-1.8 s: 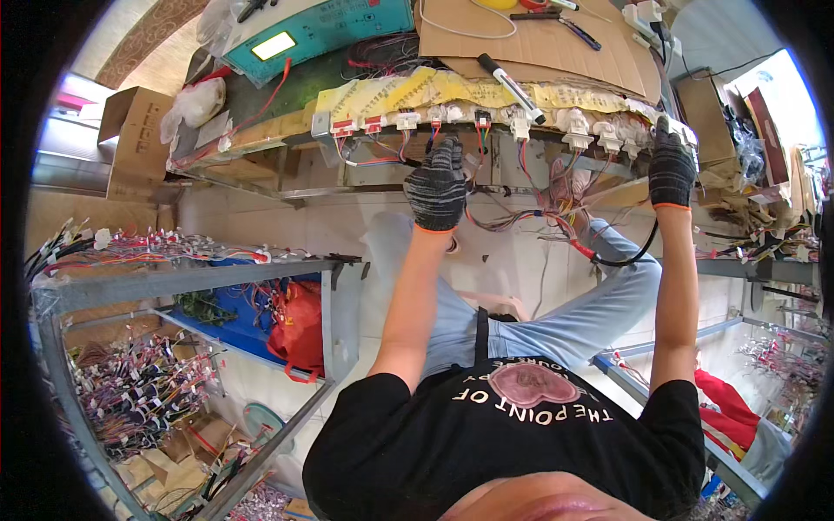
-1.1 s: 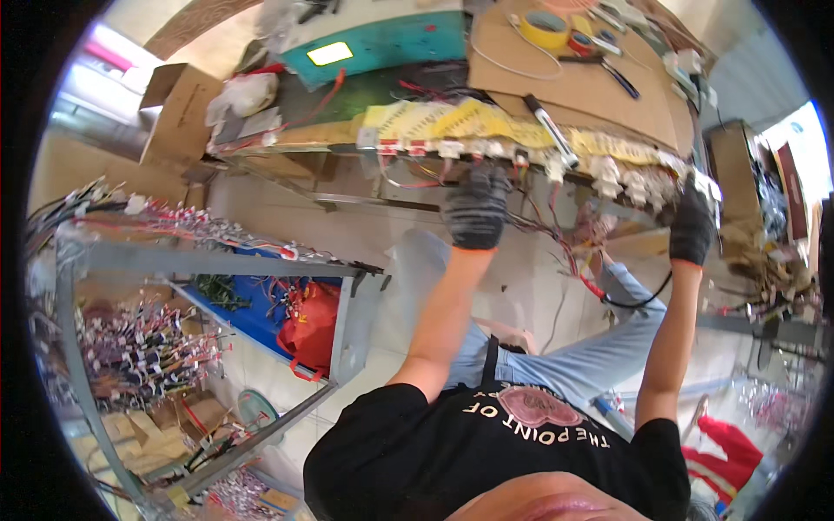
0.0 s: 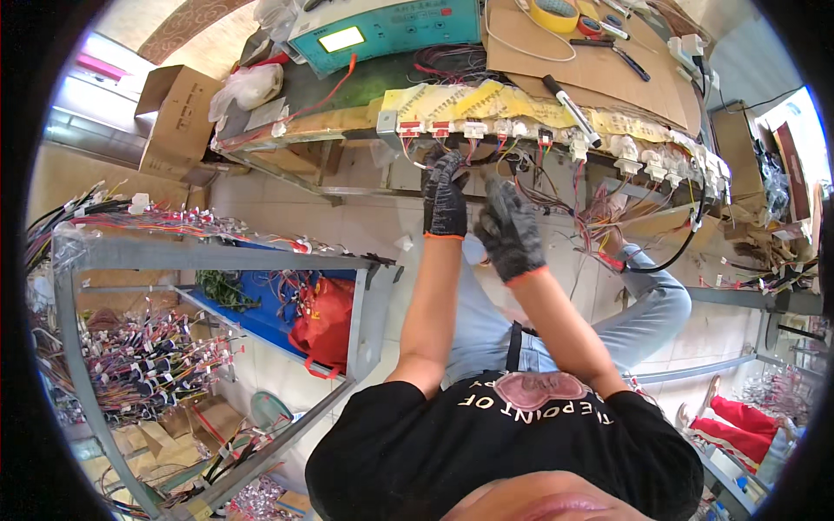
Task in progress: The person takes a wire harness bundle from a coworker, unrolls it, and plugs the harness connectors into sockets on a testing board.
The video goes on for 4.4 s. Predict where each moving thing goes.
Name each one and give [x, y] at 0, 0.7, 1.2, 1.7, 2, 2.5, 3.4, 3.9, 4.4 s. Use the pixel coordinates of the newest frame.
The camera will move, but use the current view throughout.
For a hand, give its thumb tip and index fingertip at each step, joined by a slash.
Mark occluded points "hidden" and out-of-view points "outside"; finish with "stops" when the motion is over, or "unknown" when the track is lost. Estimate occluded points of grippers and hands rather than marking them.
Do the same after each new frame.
left hand: [446, 160]/[443, 149] [450, 143]/[452, 134] [451, 146]/[446, 136] [450, 143]/[447, 139] [448, 141]/[449, 141] [445, 143]/[449, 133] [447, 146]/[453, 139] [438, 148]/[444, 142] [440, 143]/[439, 131]
right hand: [483, 199]/[480, 191] [478, 141]/[472, 140] [473, 138]/[472, 135] [476, 138]/[471, 137] [480, 144]/[474, 147] [480, 141]/[470, 143] [481, 140]/[475, 145] [476, 143]/[479, 159] [501, 197]/[495, 195]

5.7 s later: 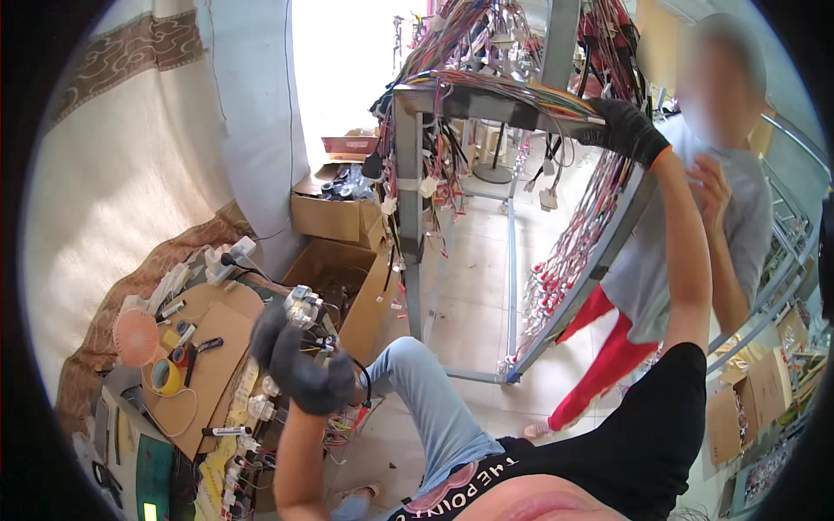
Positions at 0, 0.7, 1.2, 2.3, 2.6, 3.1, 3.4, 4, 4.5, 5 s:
multicolored wire bundle with blue tape: [502, 91] [508, 105] [504, 89] [594, 397] [641, 450] [736, 345] hidden hidden hidden hidden
left hand: [344, 355]/[286, 317] [397, 106]/[404, 88] [356, 66]/[342, 62] [528, 460]/[518, 431] [549, 513]/[542, 488] [673, 376]/[700, 341] [590, 407]/[594, 358] unknown
right hand: [590, 124]/[582, 101] [573, 131]/[584, 110] [637, 111]/[618, 87] [701, 292]/[679, 244] [770, 389]/[786, 350] [648, 417]/[633, 379] [630, 394]/[631, 357] outside outside outside

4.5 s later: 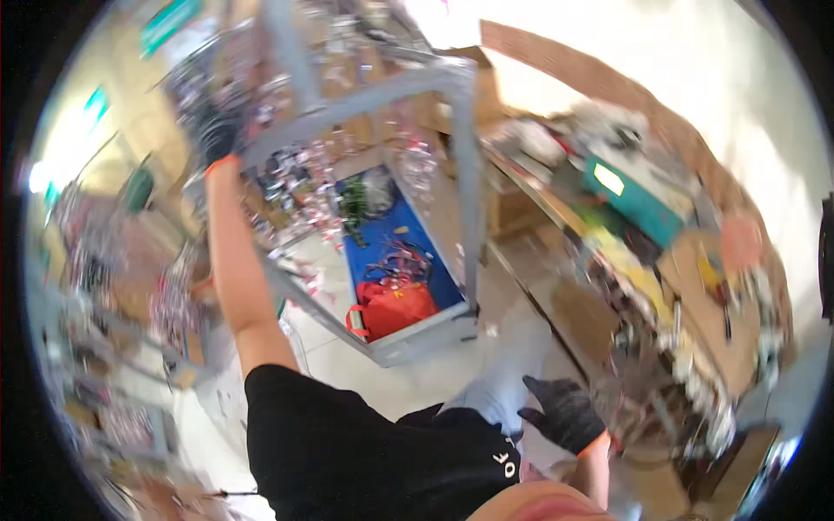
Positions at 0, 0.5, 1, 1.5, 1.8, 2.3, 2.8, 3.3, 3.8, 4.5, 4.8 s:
white marker with black cap: [676, 320] [676, 320] [676, 320] [676, 320] [676, 320] [676, 320] [676, 320] [676, 320] [684, 332] [683, 313] [697, 310]
multicolored wire harness with black sleeve: [625, 410] [625, 410] [625, 410] [618, 388] [618, 386] [620, 382] [619, 381] [624, 377] stops
left hand: [228, 95]/[199, 80] [315, 118]/[291, 94] [538, 264]/[542, 255] [586, 292]/[597, 286] [590, 285]/[599, 285] [591, 283]/[598, 285] [590, 286]/[597, 285] [658, 297]/[681, 286] [611, 348]/[624, 336] [653, 321]/[660, 313] [675, 310]/[681, 297]
right hand: [525, 414]/[532, 380] [500, 441]/[509, 419] [581, 400]/[581, 401] [608, 305]/[606, 299] [611, 300]/[605, 293] [610, 299]/[606, 295] [606, 304]/[600, 299] [607, 356]/[602, 348] [673, 316]/[673, 325] [674, 305]/[667, 313] [685, 300]/[685, 305]

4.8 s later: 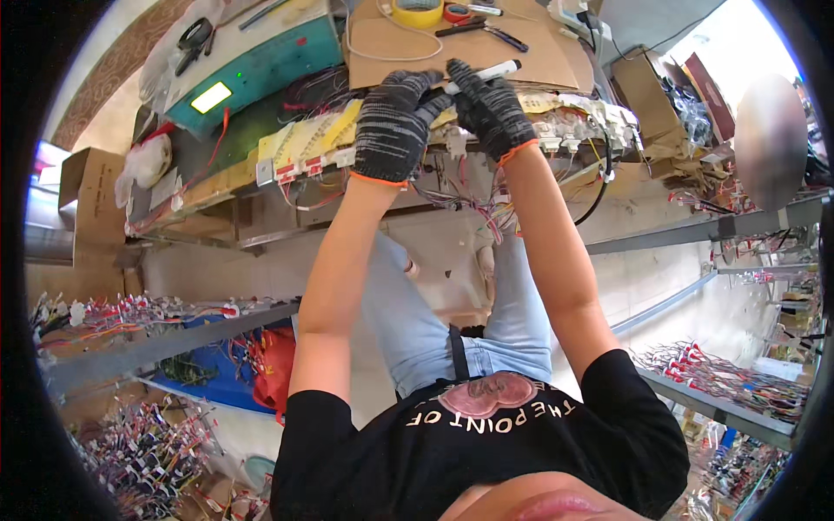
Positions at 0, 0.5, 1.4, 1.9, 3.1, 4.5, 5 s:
white marker with black cap: [480, 77] [423, 69] [470, 56] stops
multicolored wire harness with black sleeve: [476, 206] [499, 192] [532, 213] [488, 195] [472, 276] [576, 233] [463, 359]
left hand: [448, 100]/[438, 79] [380, 68]/[383, 55] [387, 65]/[388, 45] [367, 134]/[368, 117] [340, 349]/[347, 349] [591, 303]/[594, 285] [441, 392]/[434, 388]
right hand: [448, 74]/[453, 77] [422, 183]/[427, 163] [468, 231]/[473, 222] [407, 166]/[415, 150] [622, 110]/[623, 101] [605, 159]/[616, 154] [497, 298]/[487, 314]

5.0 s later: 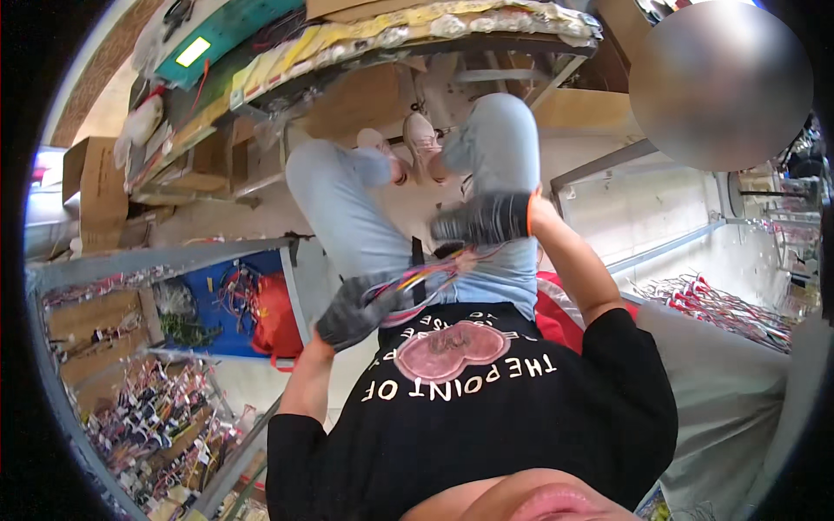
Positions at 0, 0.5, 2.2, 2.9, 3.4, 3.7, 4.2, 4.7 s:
multicolored wire harness with black sleeve: [430, 271] [402, 294] [433, 289] stops
multicolored wire harness with red and white plugs: hidden hidden [354, 160] [458, 187] [445, 239] [470, 247] [455, 257] [442, 239]
left hand: [396, 296]/[392, 295] [156, 519]/[130, 491] [284, 246]/[277, 238] [329, 227]/[327, 220] [291, 199]/[291, 192] [311, 135]/[325, 136] [438, 126]/[439, 127] [449, 103]/[456, 99]
right hand: [455, 200]/[441, 212] [469, 159]/[451, 153] [483, 33]/[452, 26] [703, 112]/[697, 103] [593, 180]/[589, 191] [580, 174]/[571, 176] [579, 177]/[564, 167] [593, 172]/[576, 157]

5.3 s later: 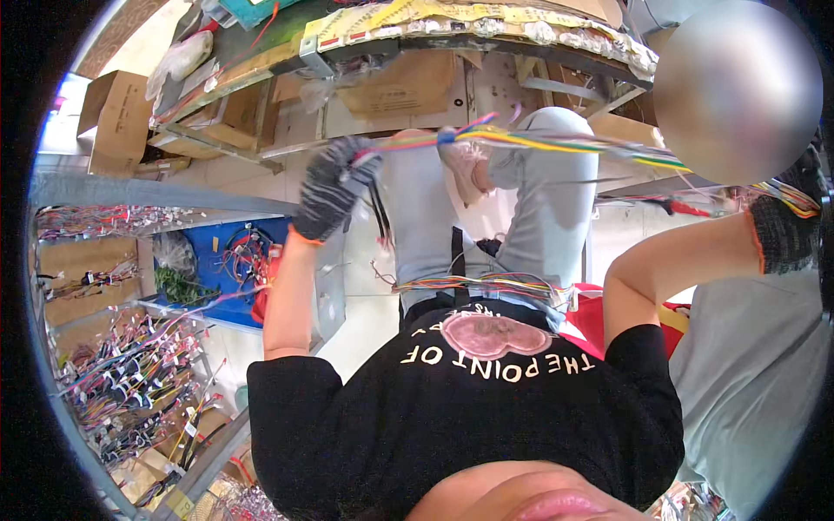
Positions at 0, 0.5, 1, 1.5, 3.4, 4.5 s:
multicolored wire harness with red and white plugs: [521, 138] [451, 182] [352, 252] [322, 215] [375, 172] [377, 156]
left hand: [372, 167]/[371, 161] [367, 204]/[365, 197] [330, 216]/[326, 190] [321, 231]/[326, 208] [371, 186]/[386, 186] [378, 154]/[388, 152]

